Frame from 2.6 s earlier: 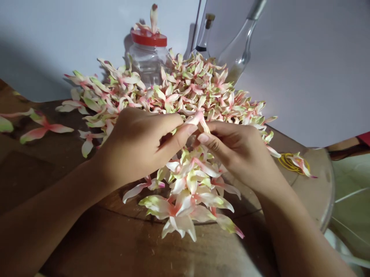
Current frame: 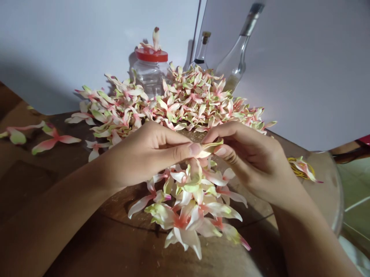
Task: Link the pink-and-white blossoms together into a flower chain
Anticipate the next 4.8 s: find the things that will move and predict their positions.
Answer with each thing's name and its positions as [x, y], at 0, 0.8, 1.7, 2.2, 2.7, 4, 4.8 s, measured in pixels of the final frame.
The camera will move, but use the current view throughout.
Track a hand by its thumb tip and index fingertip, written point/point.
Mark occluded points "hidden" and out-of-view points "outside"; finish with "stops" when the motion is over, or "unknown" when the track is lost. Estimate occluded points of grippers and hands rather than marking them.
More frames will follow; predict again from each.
pink-and-white blossom with magenta tips: [206, 149] [203, 131] [201, 129] [197, 135] [196, 134] [197, 135] [200, 135]
left hand: [201, 151]/[182, 176] [198, 139]/[201, 128] [201, 136]/[200, 130] [201, 135]/[195, 133] [198, 138]/[197, 129] [196, 133]/[198, 132] [198, 133]/[200, 128]
right hand: [213, 152]/[204, 146] [198, 137]/[208, 133] [197, 135]/[202, 135] [196, 139]/[198, 140] [197, 137]/[198, 140] [198, 138]/[198, 142] [200, 135]/[197, 140]

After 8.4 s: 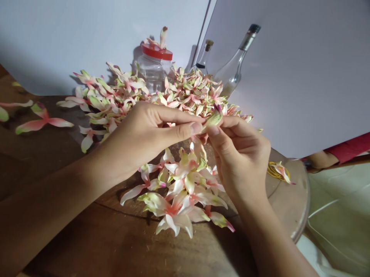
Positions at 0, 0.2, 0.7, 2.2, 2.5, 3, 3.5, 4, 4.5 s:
pink-and-white blossom with magenta tips: [210, 124] [210, 123] [210, 124] [204, 130] [198, 127] [208, 123] [206, 125] [206, 125] [203, 127]
left hand: [208, 128]/[209, 123] [208, 129]/[208, 124] [209, 127]/[207, 125] [195, 128]/[201, 133] [191, 117]/[191, 132] [208, 127]/[206, 128] [210, 128]/[210, 120] [210, 130]/[211, 121] [206, 127]/[208, 121]
right hand: [206, 127]/[208, 132] [207, 128]/[208, 132] [207, 130]/[208, 133] [201, 135]/[203, 141] [209, 130]/[213, 135] [209, 128]/[220, 128] [207, 127]/[207, 130] [206, 127]/[207, 132] [205, 126]/[206, 133]

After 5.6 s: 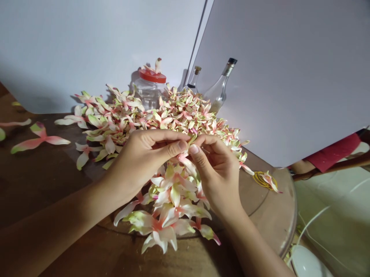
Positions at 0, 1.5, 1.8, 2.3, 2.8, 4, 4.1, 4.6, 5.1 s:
left hand: [191, 144]/[191, 138] [189, 143]/[188, 140] [190, 144]/[188, 141] [191, 150]/[190, 141] [176, 148]/[181, 154] [182, 144]/[187, 139] [186, 149]/[190, 140] [186, 150]/[192, 148] [186, 149]/[188, 147]
right hand: [189, 147]/[192, 150] [190, 148]/[188, 151] [189, 150]/[186, 152] [187, 152]/[189, 153] [186, 149]/[183, 147] [191, 142]/[201, 136] [195, 141]/[204, 136] [196, 142]/[205, 132] [192, 143]/[200, 127]

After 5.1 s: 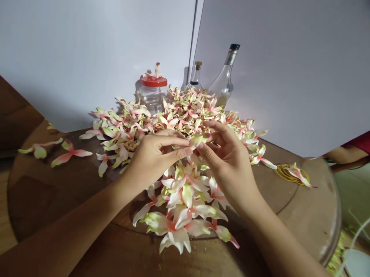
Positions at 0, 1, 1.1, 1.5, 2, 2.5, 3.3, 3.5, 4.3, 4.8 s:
pink-and-white blossom with magenta tips: [195, 145] [190, 150] [190, 149] [190, 151] [191, 160] [183, 146] [174, 132] [174, 142] [194, 145] [185, 144]
pink-and-white blossom: hidden hidden hidden [195, 149] [200, 142] [211, 135] [235, 129] [241, 122] [183, 194] [183, 194]
left hand: [192, 150]/[194, 147] [192, 148]/[183, 156] [192, 150]/[181, 155] [192, 149]/[184, 156] [192, 152]/[189, 166] [179, 141]/[180, 149] [172, 129]/[170, 145] [175, 136]/[172, 143] [186, 151]/[188, 147] [177, 138]/[177, 142]
right hand: [196, 143]/[202, 125] [189, 149]/[200, 134] [190, 148]/[200, 135] [201, 140]/[210, 133] [212, 134]/[220, 130] [226, 128]/[235, 125] [253, 127]/[263, 125] [260, 122]/[268, 120] [191, 153]/[199, 141] [189, 149]/[197, 142]

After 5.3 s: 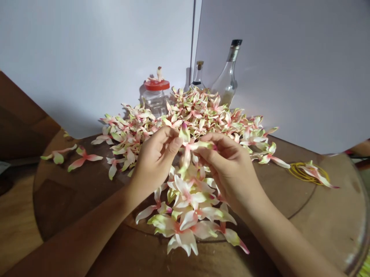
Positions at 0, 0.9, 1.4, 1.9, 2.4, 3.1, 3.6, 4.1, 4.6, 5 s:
pink-and-white blossom with magenta tips: [190, 146] [197, 144] [208, 141] [226, 131] [248, 121] [211, 138] [189, 147] [193, 147] [191, 149] [192, 167]
pink-and-white blossom: hidden [186, 164] [192, 172] [197, 164] [198, 164] [186, 193] stops
left hand: [184, 138]/[182, 143] [184, 150]/[192, 159] [189, 159]/[193, 169] [178, 161]/[193, 165] [175, 160]/[194, 165] [185, 153]/[189, 146] [185, 147]/[189, 143] [186, 144]/[190, 148] [188, 146]/[187, 138] [190, 165]/[191, 165]
right hand: [197, 148]/[202, 142] [195, 154]/[200, 141] [209, 140]/[214, 140] [231, 128]/[237, 133] [260, 119]/[266, 123] [222, 128]/[222, 133] [189, 157]/[191, 144] [192, 155]/[195, 144] [203, 143]/[204, 141] [201, 150]/[198, 145]

